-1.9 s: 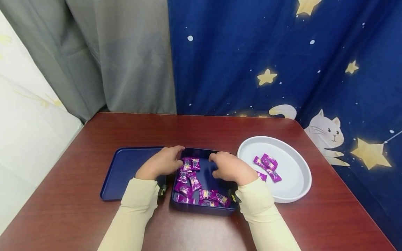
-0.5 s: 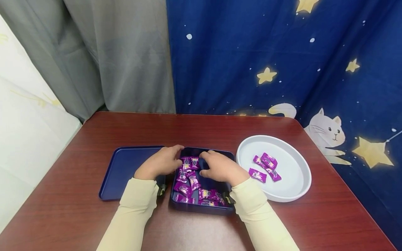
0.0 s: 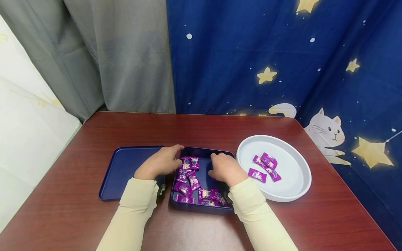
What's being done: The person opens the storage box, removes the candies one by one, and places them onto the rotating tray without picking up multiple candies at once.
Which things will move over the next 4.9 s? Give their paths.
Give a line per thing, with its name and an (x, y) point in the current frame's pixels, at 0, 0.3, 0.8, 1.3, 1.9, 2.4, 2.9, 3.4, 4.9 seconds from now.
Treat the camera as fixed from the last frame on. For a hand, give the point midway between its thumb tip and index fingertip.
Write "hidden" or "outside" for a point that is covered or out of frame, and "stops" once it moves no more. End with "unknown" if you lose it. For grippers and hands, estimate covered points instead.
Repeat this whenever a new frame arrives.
purple wrapped candy: hidden (210, 181) (212, 179) (211, 175) (210, 172) (210, 170) (211, 167) (211, 166) (230, 157)
right hand: (207, 166) (205, 171) (207, 174) (208, 170) (207, 170) (209, 169) (207, 166) (206, 164) (228, 155)

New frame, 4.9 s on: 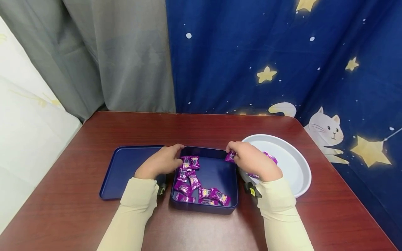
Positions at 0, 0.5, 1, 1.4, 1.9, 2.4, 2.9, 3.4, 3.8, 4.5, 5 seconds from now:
purple wrapped candy: (231, 157) (248, 154) (256, 158) (257, 161) stops
right hand: (228, 155) (245, 151) (253, 157) (254, 160) (254, 159) (254, 155) (240, 154) (227, 158) (215, 163) (201, 177) (201, 188)

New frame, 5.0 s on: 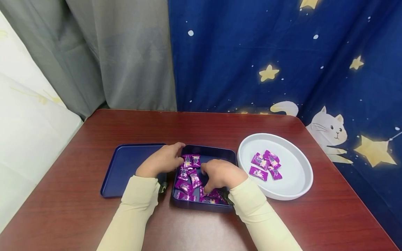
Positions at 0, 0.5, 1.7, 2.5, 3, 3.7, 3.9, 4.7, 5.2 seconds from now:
purple wrapped candy: (207, 192) (207, 189) (207, 174) (208, 173) (209, 171) (211, 166) (212, 165) (213, 164) (218, 162)
right hand: (201, 185) (202, 185) (204, 176) (206, 173) (206, 170) (207, 164) (208, 163) (209, 163) (213, 161)

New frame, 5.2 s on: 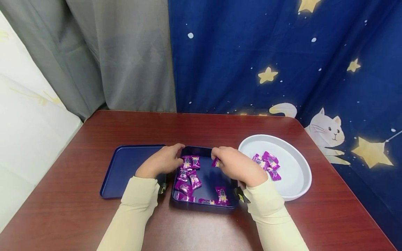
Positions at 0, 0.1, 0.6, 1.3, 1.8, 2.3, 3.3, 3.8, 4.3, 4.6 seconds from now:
purple wrapped candy: (217, 162) (219, 162) (230, 159) (248, 153) (257, 155) (256, 159) (257, 163) stops
right hand: (212, 162) (215, 160) (227, 158) (246, 151) (257, 154) (257, 158) (257, 159) (249, 156) (231, 158) (223, 160)

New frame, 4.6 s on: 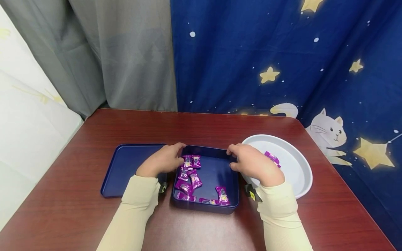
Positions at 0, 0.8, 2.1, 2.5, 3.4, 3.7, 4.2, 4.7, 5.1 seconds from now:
purple wrapped candy: (222, 194) (222, 194) (222, 194) (222, 194) (222, 195) (222, 195) (217, 189) (219, 187) (211, 179)
right hand: (226, 161) (208, 170) (209, 182) (207, 183) (211, 184) (211, 184) (207, 177) (206, 176) (208, 179)

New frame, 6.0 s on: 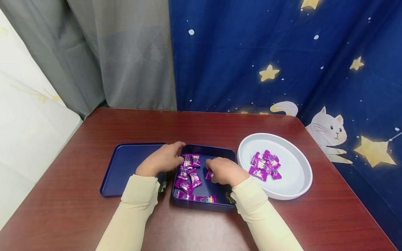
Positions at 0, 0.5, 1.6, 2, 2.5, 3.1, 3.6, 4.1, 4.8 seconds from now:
purple wrapped candy: (210, 174) (209, 172) (209, 168) (210, 166) (212, 162) (223, 157) (228, 154) (244, 149) (259, 152)
right hand: (207, 176) (207, 173) (206, 168) (206, 165) (209, 161) (219, 156) (226, 153) (243, 147) (258, 150)

